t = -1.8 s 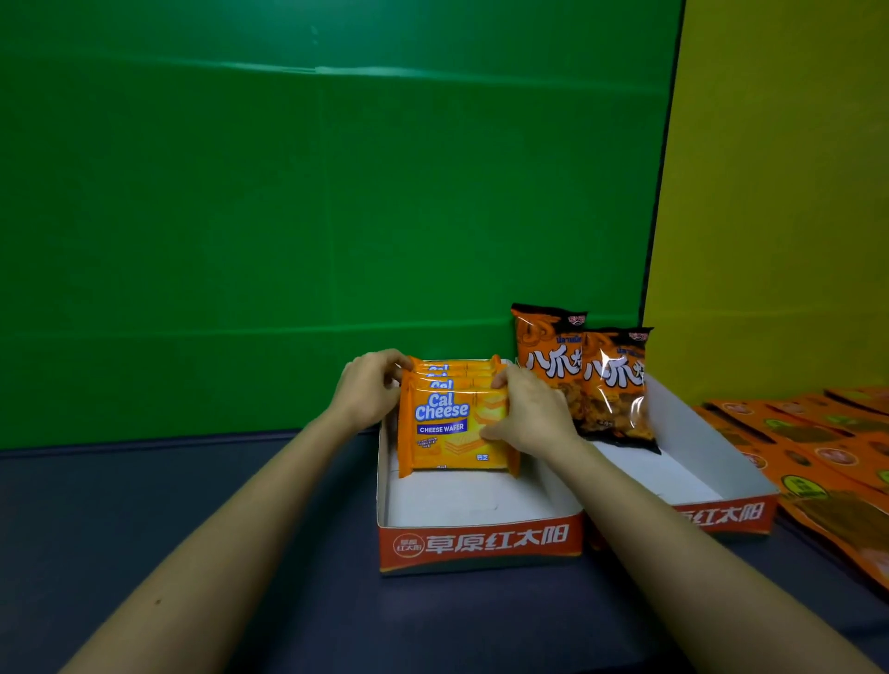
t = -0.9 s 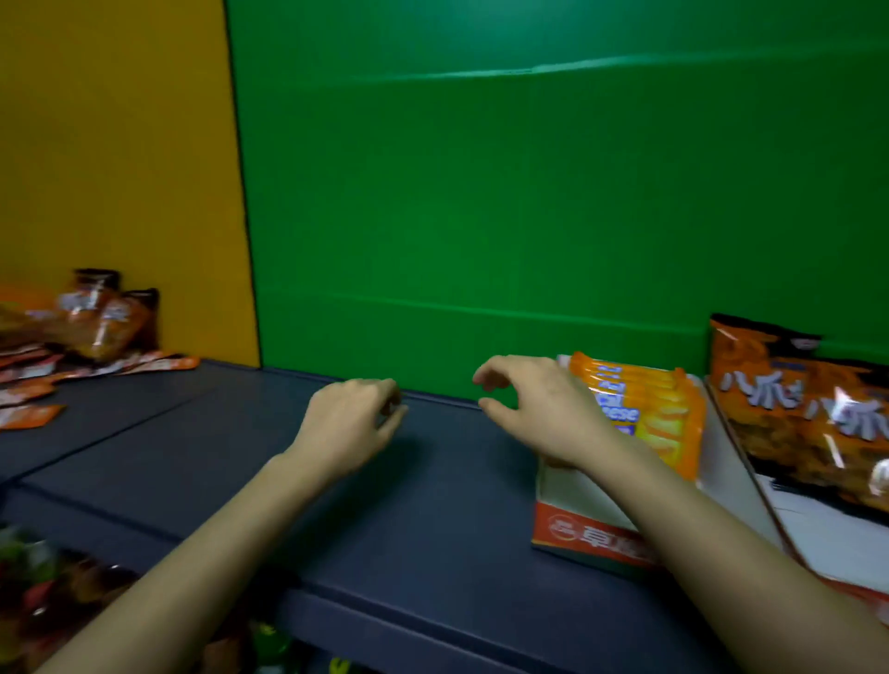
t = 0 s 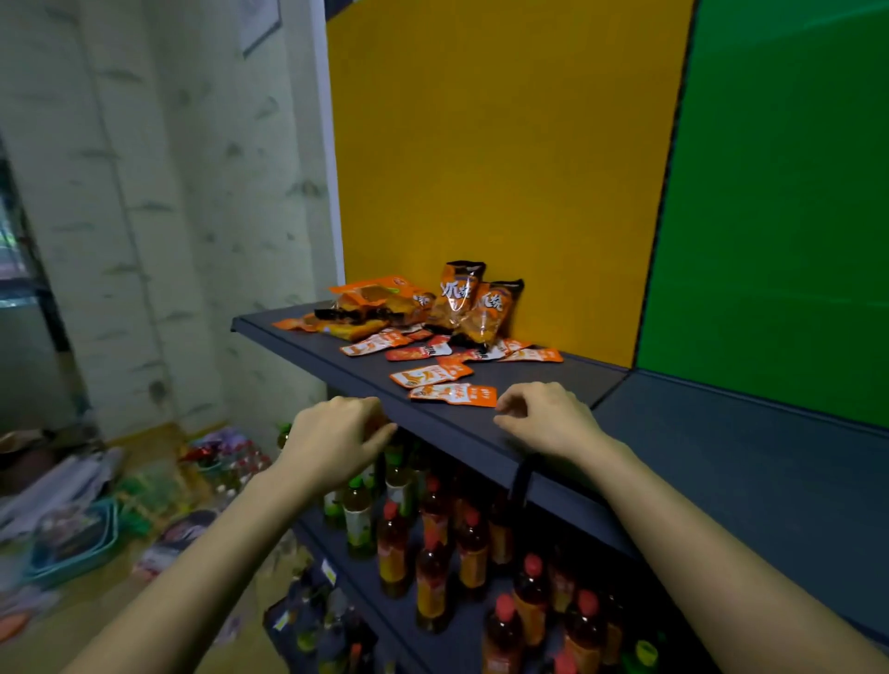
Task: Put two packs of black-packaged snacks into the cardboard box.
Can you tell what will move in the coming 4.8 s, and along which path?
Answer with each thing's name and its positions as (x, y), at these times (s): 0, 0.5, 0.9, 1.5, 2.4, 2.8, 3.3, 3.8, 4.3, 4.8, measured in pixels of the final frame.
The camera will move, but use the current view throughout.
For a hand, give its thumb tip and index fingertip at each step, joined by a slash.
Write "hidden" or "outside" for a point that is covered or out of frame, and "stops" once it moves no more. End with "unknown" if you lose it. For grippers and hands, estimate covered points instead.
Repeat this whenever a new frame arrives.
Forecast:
orange and black snack bag: (457, 293) (457, 293) (457, 293) (451, 297) (491, 260) (649, 330) outside hidden hidden hidden
orange and black snack bag: (489, 313) (489, 313) (489, 313) (483, 310) (553, 314) (772, 414) hidden hidden hidden hidden
left hand: (399, 413)/(385, 406) (379, 362)/(370, 367) (390, 321)/(386, 322) (428, 290)/(425, 277) (480, 268)/(489, 254) (634, 344)/(651, 319) outside unknown
right hand: (491, 413)/(492, 408) (452, 366)/(461, 366) (459, 312)/(480, 317) (464, 304)/(479, 308) (532, 298)/(564, 299) (735, 377)/(784, 368) unknown

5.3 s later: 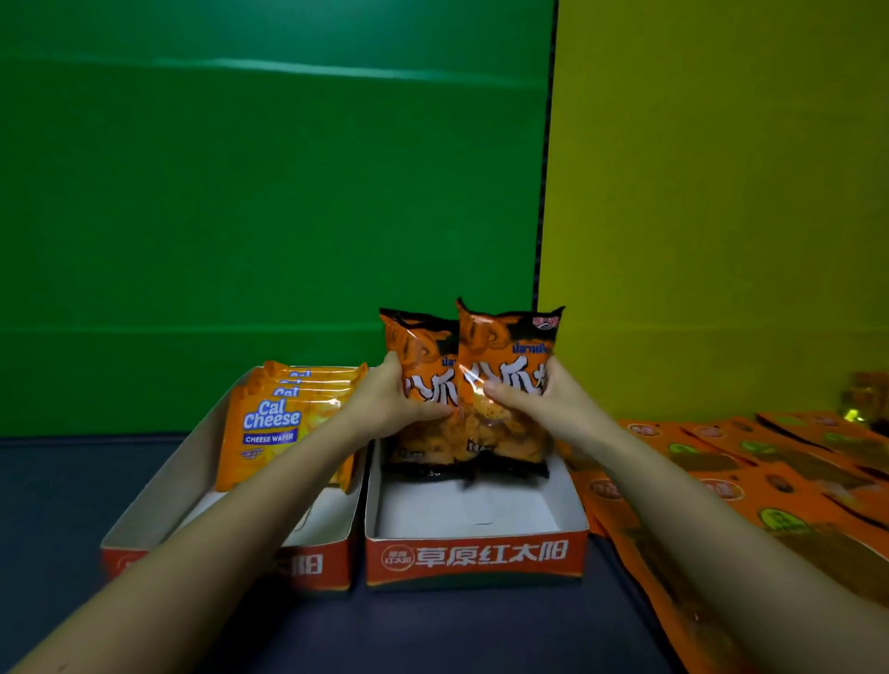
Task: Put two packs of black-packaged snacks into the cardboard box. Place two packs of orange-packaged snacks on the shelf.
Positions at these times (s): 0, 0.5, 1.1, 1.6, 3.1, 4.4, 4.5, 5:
orange and black snack bag: (506, 389) (500, 416) (494, 421) (486, 409) stops
left hand: (451, 409)/(417, 369) (441, 413)/(400, 372) (382, 378)/(359, 339) outside outside outside outside outside
right hand: (479, 385)/(507, 352) (474, 406)/(540, 364) (473, 358)/(481, 330) outside/(2, 466) outside outside outside outside

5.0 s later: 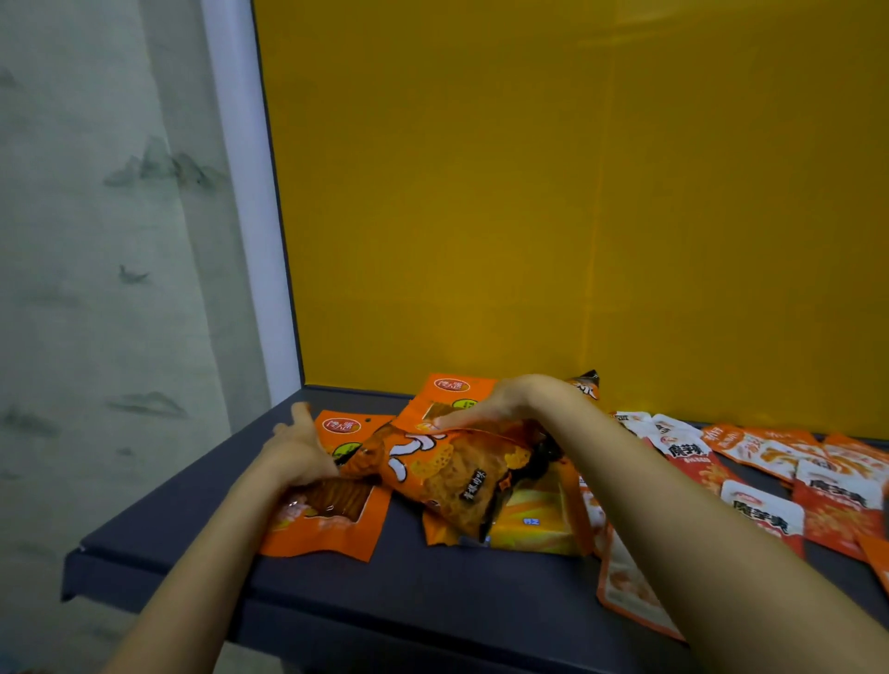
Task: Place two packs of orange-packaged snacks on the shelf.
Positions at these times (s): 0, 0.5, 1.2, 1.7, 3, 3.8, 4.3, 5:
flat orange spicy strip pack: (333, 486) (327, 464) (262, 319) outside hidden hidden hidden hidden
flat orange spicy strip pack: (447, 406) (467, 403) (598, 286) outside hidden hidden hidden hidden
left hand: (366, 469)/(307, 406) (348, 447)/(310, 436) (248, 258)/(237, 246) outside unknown
right hand: (435, 419)/(494, 408) (466, 414)/(524, 381) (618, 276)/(611, 279) outside unknown

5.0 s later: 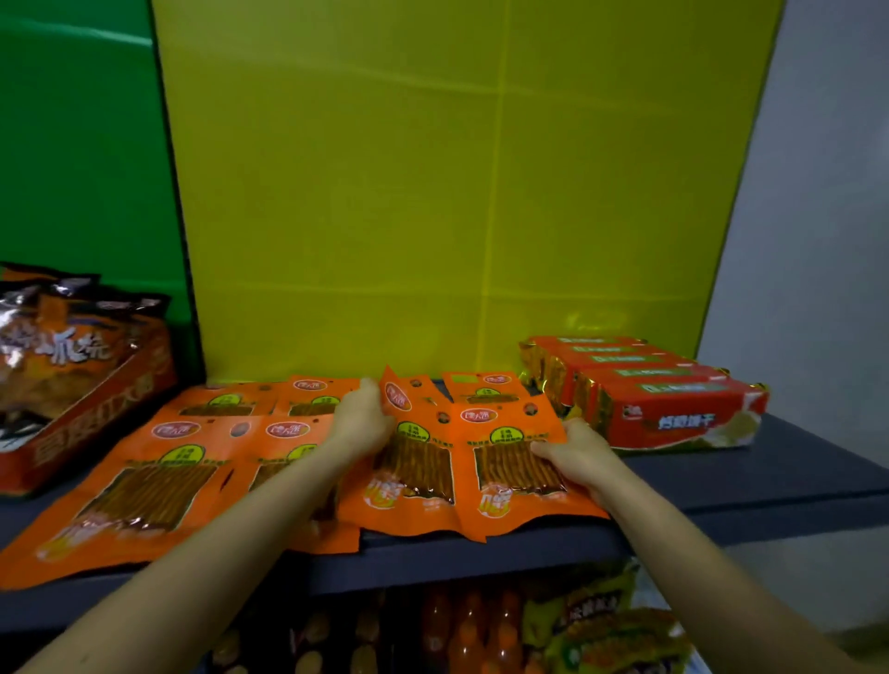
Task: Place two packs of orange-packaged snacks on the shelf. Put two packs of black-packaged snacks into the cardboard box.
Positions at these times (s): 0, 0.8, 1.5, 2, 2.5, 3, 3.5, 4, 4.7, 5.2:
flat orange spicy strip pack: (413, 463) (430, 468) hidden hidden hidden hidden hidden hidden hidden hidden
flat orange spicy strip pack: (520, 461) (542, 468) hidden hidden hidden hidden hidden hidden hidden hidden
left hand: (380, 412)/(369, 398) (339, 395)/(334, 378) outside unknown
right hand: (530, 441)/(531, 444) (482, 397)/(484, 387) outside unknown

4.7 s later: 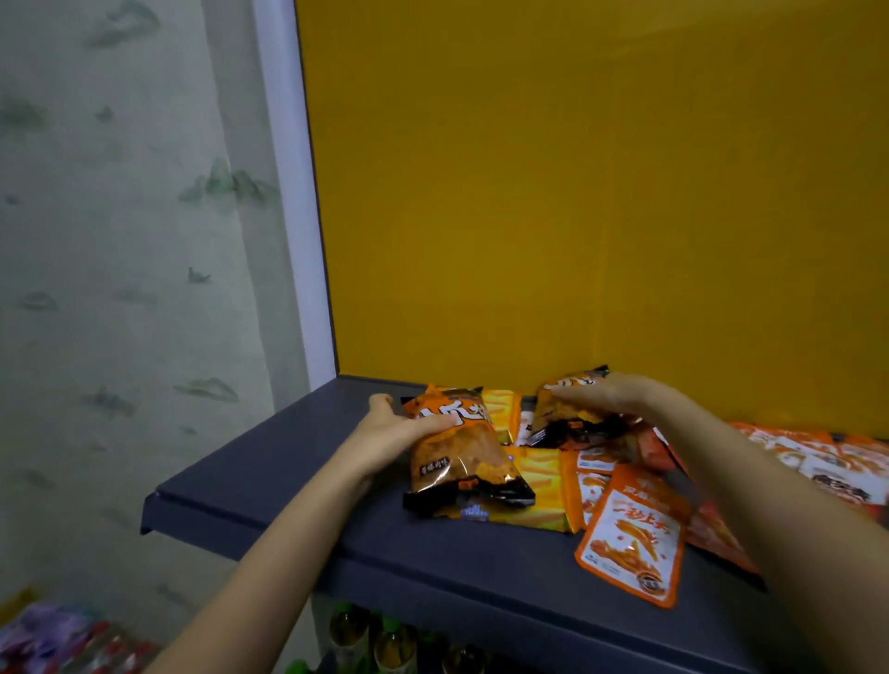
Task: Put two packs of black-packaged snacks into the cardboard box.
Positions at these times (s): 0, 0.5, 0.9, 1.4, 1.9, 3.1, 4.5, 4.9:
orange and black snack bag: (458, 447) (477, 448) (486, 396) outside hidden hidden hidden hidden
orange and black snack bag: (572, 409) (578, 388) (669, 348) outside hidden hidden hidden hidden
left hand: (456, 410)/(395, 394) (496, 414)/(480, 410) (498, 356)/(496, 352) outside unknown
right hand: (549, 387)/(589, 396) (544, 379)/(565, 388) (621, 344)/(643, 341) outside unknown

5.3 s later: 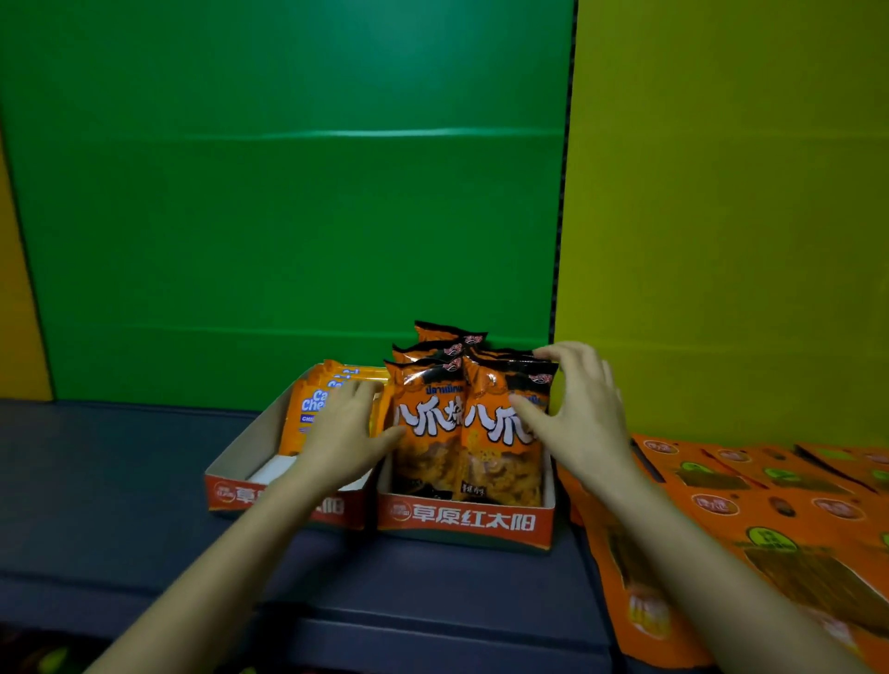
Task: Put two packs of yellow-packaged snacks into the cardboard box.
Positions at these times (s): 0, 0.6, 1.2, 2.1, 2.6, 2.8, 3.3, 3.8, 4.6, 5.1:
orange and black snack bag: (504, 434) (465, 442) hidden hidden hidden hidden hidden hidden hidden hidden
left hand: (403, 418)/(383, 378) outside outside outside outside outside outside outside outside outside
right hand: (507, 389)/(535, 344) (81, 548)/(86, 519) outside outside outside outside outside outside outside outside

